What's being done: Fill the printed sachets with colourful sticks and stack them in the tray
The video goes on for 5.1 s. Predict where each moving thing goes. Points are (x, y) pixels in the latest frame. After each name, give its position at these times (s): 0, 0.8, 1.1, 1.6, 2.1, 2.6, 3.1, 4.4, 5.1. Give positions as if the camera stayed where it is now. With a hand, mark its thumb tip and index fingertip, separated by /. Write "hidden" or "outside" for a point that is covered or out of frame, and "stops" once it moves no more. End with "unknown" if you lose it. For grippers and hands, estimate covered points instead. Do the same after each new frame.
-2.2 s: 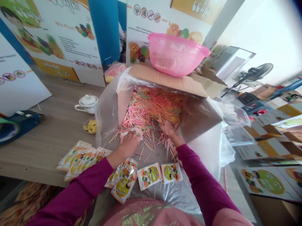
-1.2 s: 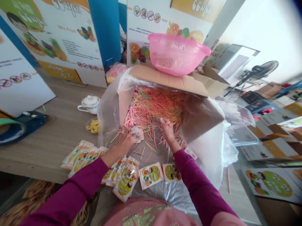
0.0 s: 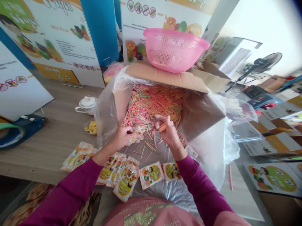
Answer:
bundle of filled sachets: (107, 166) (107, 166) (107, 166) (107, 166) (107, 166) (107, 166) (103, 165) (94, 166) (96, 171)
printed sachet: (136, 131) (141, 132) (140, 133) (137, 137) (133, 159) (130, 174) (130, 173) hidden hidden
bunch of colourful sticks: (162, 127) (150, 129) (148, 132) (162, 123) hidden hidden hidden hidden hidden
left hand: (139, 134)/(131, 137) (150, 134)/(149, 134) (148, 134)/(148, 134) (142, 137)/(144, 138) (129, 162)/(136, 158) (132, 174)/(135, 170) (132, 181)/(131, 181) (93, 180)/(88, 156) (91, 187)/(84, 163)
right hand: (167, 114)/(153, 117) (152, 127)/(145, 108) (153, 125)/(141, 112) (168, 112)/(159, 102) (129, 171)/(125, 162) (130, 172)/(129, 177) (139, 187)/(139, 192) (104, 173)/(106, 170) (93, 186)/(97, 162)

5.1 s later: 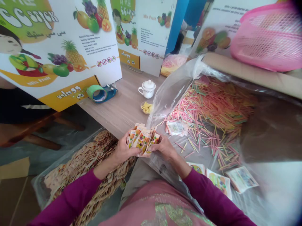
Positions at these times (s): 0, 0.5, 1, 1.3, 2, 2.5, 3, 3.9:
bundle of filled sachets: (143, 141) (151, 139) (153, 133) (152, 133) (155, 138) (155, 140) (152, 139) (156, 134)
left hand: (142, 150)/(136, 130) (148, 156)/(131, 128) (154, 146)/(149, 125) (158, 149)/(144, 123) (160, 153)/(144, 123) (157, 154)/(140, 124) (152, 155)/(144, 122) (155, 145)/(154, 121)
right hand: (147, 150)/(148, 133) (156, 153)/(158, 122) (154, 151)/(157, 121) (152, 153)/(156, 122) (158, 157)/(156, 132) (158, 158)/(156, 135) unknown

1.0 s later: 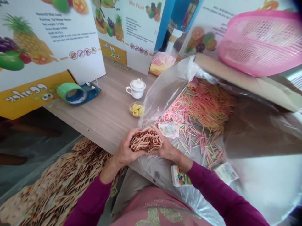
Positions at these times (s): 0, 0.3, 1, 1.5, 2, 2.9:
bundle of filled sachets: (146, 141) (145, 141) (150, 148) (149, 149) (146, 149) (149, 145)
left hand: (147, 153)/(140, 131) (151, 156)/(135, 129) (154, 161)/(135, 131) (150, 163)/(131, 131) (145, 165)/(135, 128) (149, 155)/(147, 129)
right hand: (147, 159)/(149, 125) (145, 162)/(148, 126) (152, 166)/(149, 137) (152, 167)/(148, 141) unknown

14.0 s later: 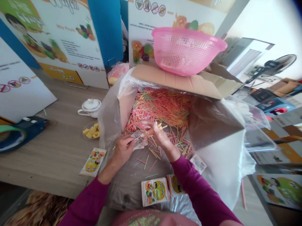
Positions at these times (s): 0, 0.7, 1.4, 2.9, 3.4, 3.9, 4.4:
printed sachet: (138, 138) (137, 139) (137, 138) (136, 131) (136, 135) (118, 148) (97, 162)
bunch of colourful sticks: (160, 127) (161, 125) (158, 131) (138, 125) hidden hidden hidden
left hand: (135, 139)/(138, 142) (134, 140)/(136, 140) (139, 141)/(139, 140) (141, 135)/(141, 130) (141, 133)/(142, 133) unknown
right hand: (155, 123)/(140, 126) (156, 118)/(146, 126) (150, 125)/(135, 129) (138, 119)/(133, 114) (138, 127)/(129, 123) unknown

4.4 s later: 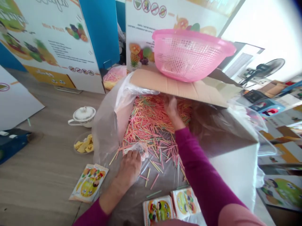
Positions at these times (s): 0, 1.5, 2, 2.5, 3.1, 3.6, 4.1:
bunch of colourful sticks: hidden (155, 137) hidden hidden (166, 150) (163, 141) (150, 153)
left hand: (135, 159)/(138, 158) (132, 160)/(136, 162) (133, 159)/(134, 159) (132, 159)/(133, 158) (132, 157)/(132, 156) (144, 163)/(141, 161) (146, 163)/(143, 160)

